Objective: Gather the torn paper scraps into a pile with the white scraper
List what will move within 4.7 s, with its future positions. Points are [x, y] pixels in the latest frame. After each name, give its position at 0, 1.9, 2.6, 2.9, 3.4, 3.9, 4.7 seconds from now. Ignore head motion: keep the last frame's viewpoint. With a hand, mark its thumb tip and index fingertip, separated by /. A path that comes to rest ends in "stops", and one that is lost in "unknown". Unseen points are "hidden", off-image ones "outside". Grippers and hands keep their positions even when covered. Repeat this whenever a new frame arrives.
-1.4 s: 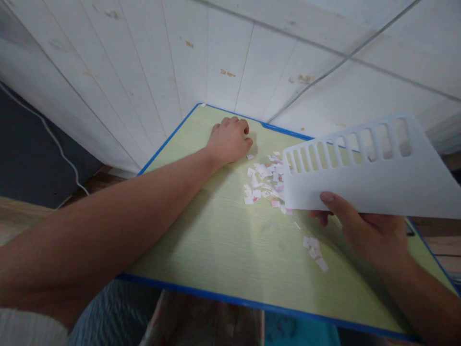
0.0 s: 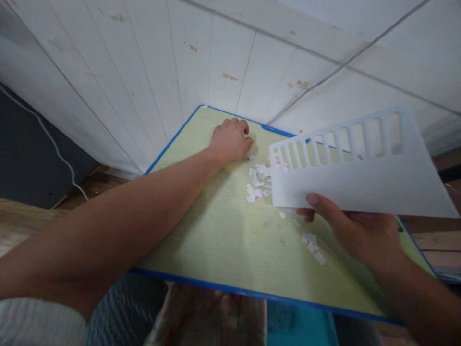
white slotted plastic scraper: [360, 170] hidden [378, 226] [325, 169] [374, 211] [340, 187] [347, 189]
torn paper scraps: [263, 181] [278, 180] [278, 179] [261, 177] [277, 180] [268, 177] [270, 176]
left hand: [246, 141]/[250, 133] [238, 132]/[240, 127] [239, 133]/[242, 127] stops

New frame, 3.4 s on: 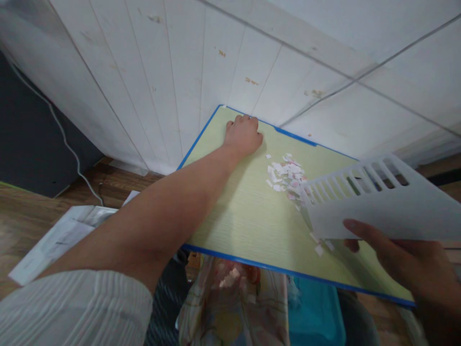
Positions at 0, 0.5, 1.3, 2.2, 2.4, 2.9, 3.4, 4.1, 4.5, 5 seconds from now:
white slotted plastic scraper: [378, 204] [351, 183] [356, 185] [375, 211] [389, 193] [379, 207] [357, 181] [362, 198] [343, 155] [347, 190]
torn paper scraps: [287, 178] [280, 174] [283, 173] [285, 176] [286, 176] [286, 176] [281, 174] [283, 174] [278, 172] [278, 172]
right hand: [342, 217]/[355, 243] [316, 199]/[320, 220] [319, 200]/[322, 220] [342, 224]/[352, 249] [341, 208]/[342, 226] [339, 216]/[349, 242] [320, 192]/[321, 208] [328, 211]/[341, 229] [309, 169]/[311, 184] [319, 205]/[322, 220]

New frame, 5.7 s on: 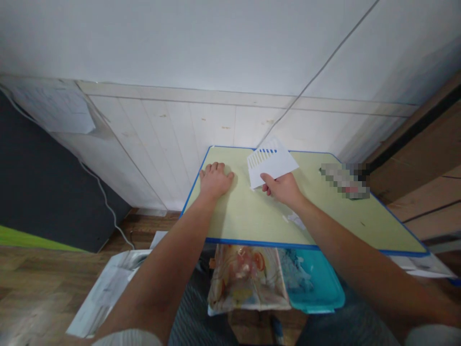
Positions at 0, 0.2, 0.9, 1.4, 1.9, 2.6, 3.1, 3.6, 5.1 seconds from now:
white slotted plastic scraper: [271, 163] [272, 167] [331, 179] [327, 186] [324, 185] [342, 195] [331, 193] [287, 210] hidden
right hand: [261, 176]/[261, 181] [264, 182]/[266, 186] [309, 185]/[312, 192] [307, 193]/[310, 200] [305, 192]/[307, 200] [324, 200]/[322, 205] [334, 204]/[335, 210] [295, 221]/[299, 230] unknown

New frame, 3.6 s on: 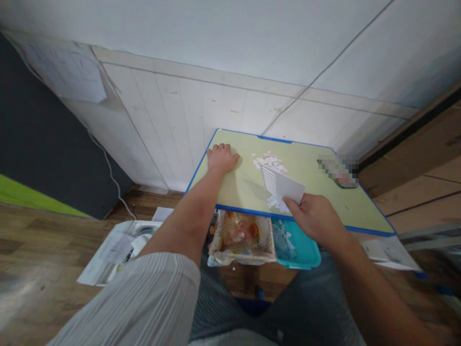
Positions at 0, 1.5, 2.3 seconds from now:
white slotted plastic scraper: [282, 187] hidden [315, 188]
left hand: [237, 154]/[230, 149] [235, 154]/[229, 150] [248, 245]/[249, 240]

